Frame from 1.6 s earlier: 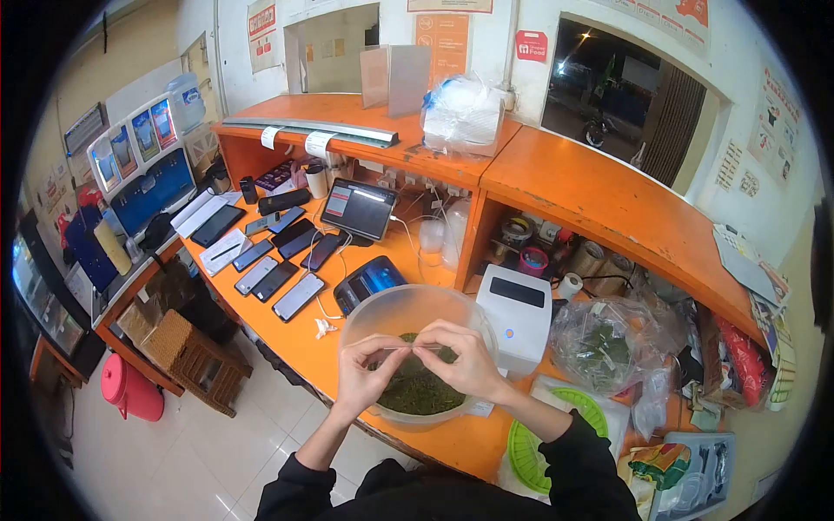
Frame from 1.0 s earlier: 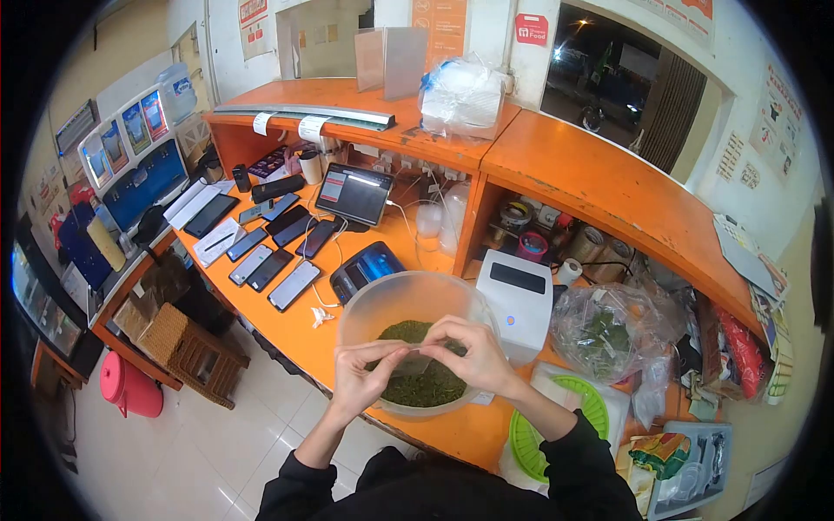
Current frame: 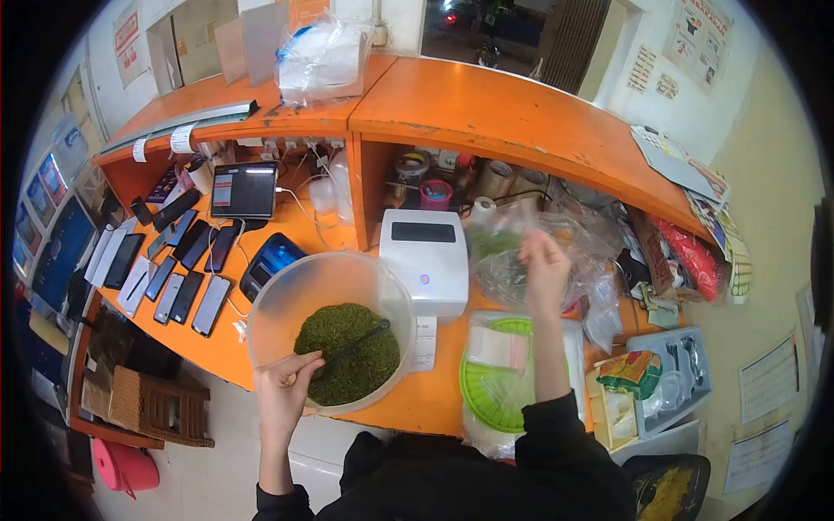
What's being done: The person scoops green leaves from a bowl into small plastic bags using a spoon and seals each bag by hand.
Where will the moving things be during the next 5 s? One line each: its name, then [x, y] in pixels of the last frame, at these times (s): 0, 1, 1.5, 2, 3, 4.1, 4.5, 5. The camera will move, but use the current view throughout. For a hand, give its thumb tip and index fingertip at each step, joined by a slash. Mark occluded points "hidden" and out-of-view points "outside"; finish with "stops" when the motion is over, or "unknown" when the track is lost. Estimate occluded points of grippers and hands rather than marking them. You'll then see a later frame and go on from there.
small clear zip bag: [499, 238] [547, 265] hidden hidden hidden hidden hidden hidden
small clear zip bag: hidden hidden hidden [541, 372] [318, 340] [327, 347] [287, 361] [220, 420]
left hand: [310, 361]/[314, 354] [311, 340]/[327, 317] [308, 344]/[320, 332] [307, 350]/[317, 338] [342, 371]/[338, 370] [343, 386]/[333, 353] [301, 385]/[269, 345] [242, 433]/[200, 399]
right hand: [530, 238]/[523, 233] [566, 257]/[566, 259] [541, 354]/[548, 349] [557, 360]/[560, 355] [355, 361]/[358, 337] [347, 361]/[333, 342] [293, 380]/[281, 361] [355, 353]/[348, 346]

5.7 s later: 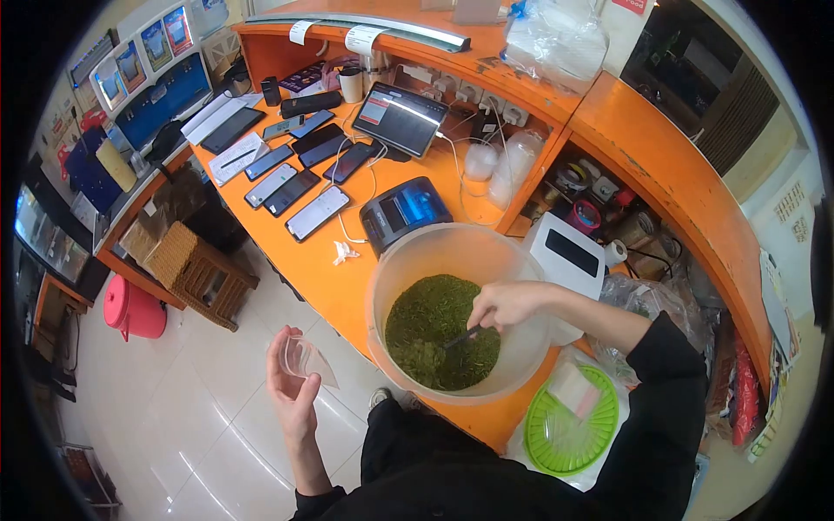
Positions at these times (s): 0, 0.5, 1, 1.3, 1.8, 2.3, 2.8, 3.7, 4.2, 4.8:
black spoon: [453, 341] [465, 350] [463, 319] [489, 288] [509, 281] [505, 286] [508, 274] [507, 306] [507, 321] [507, 321]
small clear zip bag: [309, 361] [298, 368] [339, 354] [429, 316] [458, 304] [462, 300] [456, 299] [458, 320] stops
left hand: [319, 377]/[286, 329] [298, 381]/[269, 337] [369, 361]/[337, 306] [435, 334]/[441, 281] [471, 322]/[477, 264] [484, 311]/[492, 255] [460, 325]/[464, 254] [452, 302]/[449, 299] [444, 316]/[442, 315] [446, 311]/[444, 309]
right hand: [486, 325]/[468, 333] [489, 331]/[474, 337] [505, 302]/[485, 306] [535, 284]/[511, 284] [557, 282]/[539, 277] [544, 297]/[528, 279] [565, 280]/[545, 267] [495, 292]/[494, 289] [482, 319]/[477, 270] [474, 338]/[465, 283]

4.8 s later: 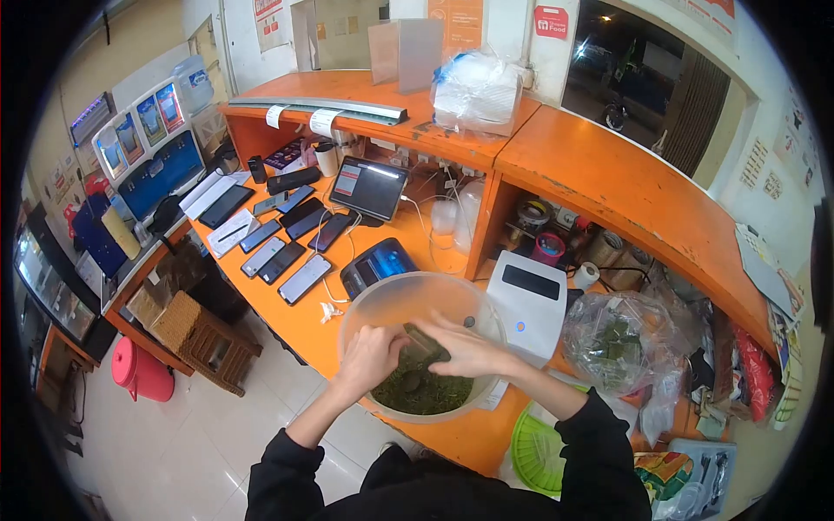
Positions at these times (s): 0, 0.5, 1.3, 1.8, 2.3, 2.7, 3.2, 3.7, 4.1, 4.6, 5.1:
small clear zip bag: [418, 350] [404, 348] [421, 374] [605, 317] hidden hidden hidden hidden hidden hidden hidden
small clear zip bag: hidden hidden hidden hidden hidden [568, 416] [422, 372] [422, 353] [407, 349] [438, 345] [403, 356]
left hand: [401, 343]/[400, 342] [413, 340]/[401, 327] [410, 357]/[418, 356] [411, 346]/[421, 316] [396, 341]/[393, 299] [434, 378]/[443, 346] [432, 379]/[435, 352] [433, 379]/[426, 380] [433, 380]/[430, 378] [435, 380]/[434, 360] [378, 351]/[363, 303]
right hand: [431, 365]/[417, 318] [425, 333]/[418, 327] [435, 354]/[433, 351] [638, 309]/[631, 300] [580, 455]/[600, 441] [582, 417]/[594, 426] [432, 403]/[430, 364] [433, 390]/[430, 371] [442, 378]/[440, 367] [439, 361]/[437, 338] [430, 372]/[424, 354]

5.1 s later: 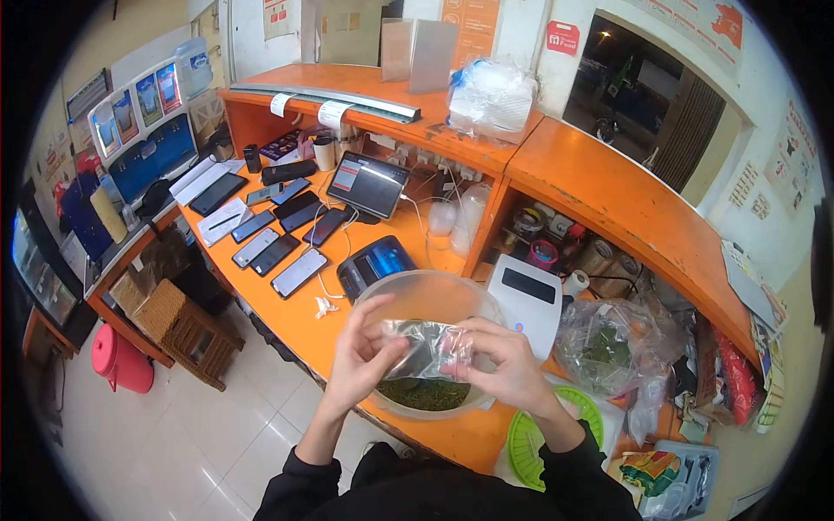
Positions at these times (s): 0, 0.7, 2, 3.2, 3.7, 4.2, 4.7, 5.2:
black spoon: [463, 341] [463, 341] [437, 379] [437, 324] [447, 301] [449, 295] [441, 320] [438, 356]
small clear zip bag: [426, 350] [372, 337] [280, 396] [367, 357] [417, 318] [411, 316] [406, 333] [410, 339]
left hand: [399, 345]/[385, 297] [390, 360]/[361, 305] [269, 399]/[260, 372] [379, 372]/[360, 326] [438, 329]/[433, 292] [420, 332]/[412, 277] [418, 350]/[431, 321] [409, 327]/[410, 327]
right hand: [453, 366]/[449, 348] [415, 326]/[415, 310] [455, 366]/[449, 377] [468, 311]/[450, 315] [488, 297]/[471, 288] [494, 298]/[474, 284] [473, 312]/[459, 297] [440, 325]/[436, 314]

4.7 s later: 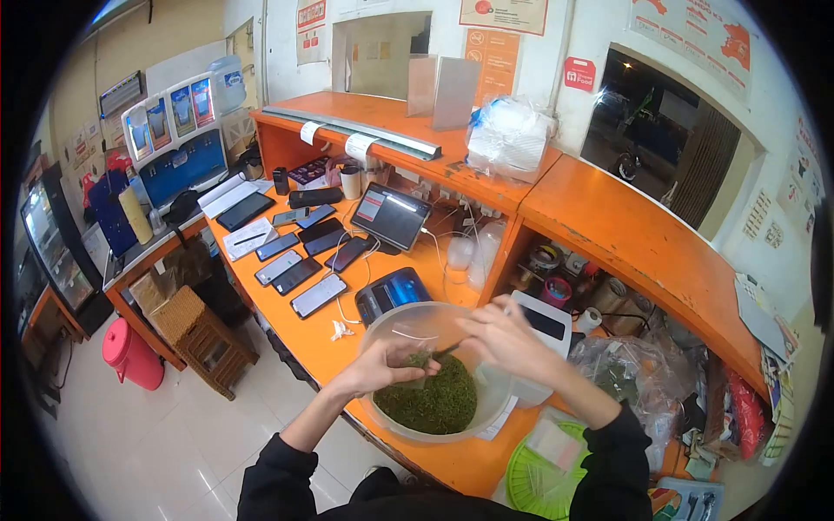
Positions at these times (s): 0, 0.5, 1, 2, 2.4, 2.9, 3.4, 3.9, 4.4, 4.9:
black spoon: [448, 349] [443, 384] [443, 384] [443, 384] [443, 384] [443, 384] [443, 384] [443, 384] [443, 384] hidden
small clear zip bag: [412, 358] [417, 365] [424, 369] [431, 382] [453, 393] hidden hidden hidden hidden hidden
small clear zip bag: hidden hidden hidden hidden hidden hidden hidden [495, 405] [431, 386] [463, 382]
left hand: [422, 375]/[436, 349] [416, 354]/[418, 354] [417, 365]/[412, 361] [431, 374]/[435, 370] [438, 380]/[454, 376] [429, 374]/[431, 369] [425, 372]/[448, 351] [492, 429]/[495, 403] [458, 416]/[456, 414] [450, 390]/[444, 394]
right hand: [477, 343]/[464, 328] [446, 354]/[443, 343] [450, 375]/[443, 330] [452, 375]/[450, 370] [475, 380]/[471, 376] [657, 387]/[671, 373] [576, 487]/[593, 479] [514, 406]/[520, 383] [467, 415]/[469, 407] [476, 393]/[476, 383]

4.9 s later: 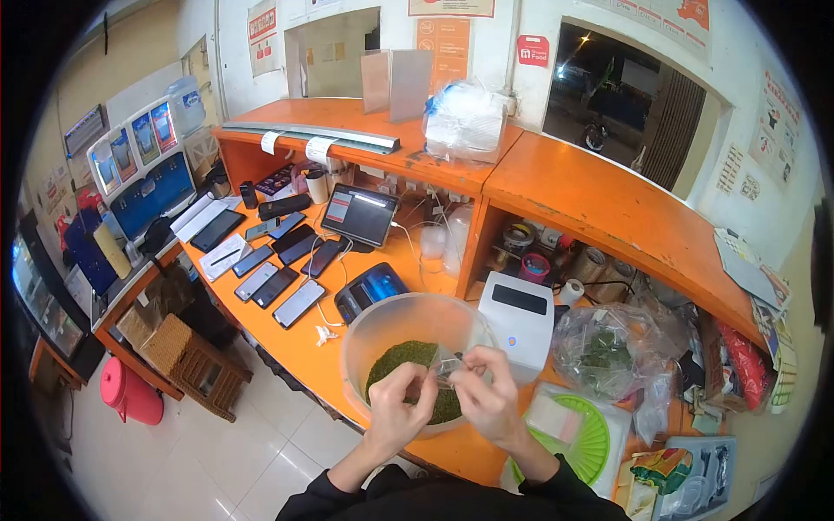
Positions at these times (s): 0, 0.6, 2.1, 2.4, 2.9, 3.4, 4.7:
black spoon: hidden hidden [415, 386] [429, 392] [417, 366] [442, 340] hidden
small clear zip bag: [446, 369] [433, 373] [288, 404] [285, 407] [313, 389] [405, 360] [396, 363]
left hand: [434, 378]/[428, 383] [433, 390]/[431, 353] [284, 412]/[271, 381] [276, 411]/[264, 383] [335, 404]/[303, 366] [414, 377]/[409, 336] [404, 365]/[414, 356]
right hand: [461, 378]/[458, 368] [433, 382]/[438, 365] [433, 378]/[436, 385] [444, 384]/[447, 392] [443, 355]/[436, 364] [472, 336]/[458, 336] [413, 337]/[407, 329]

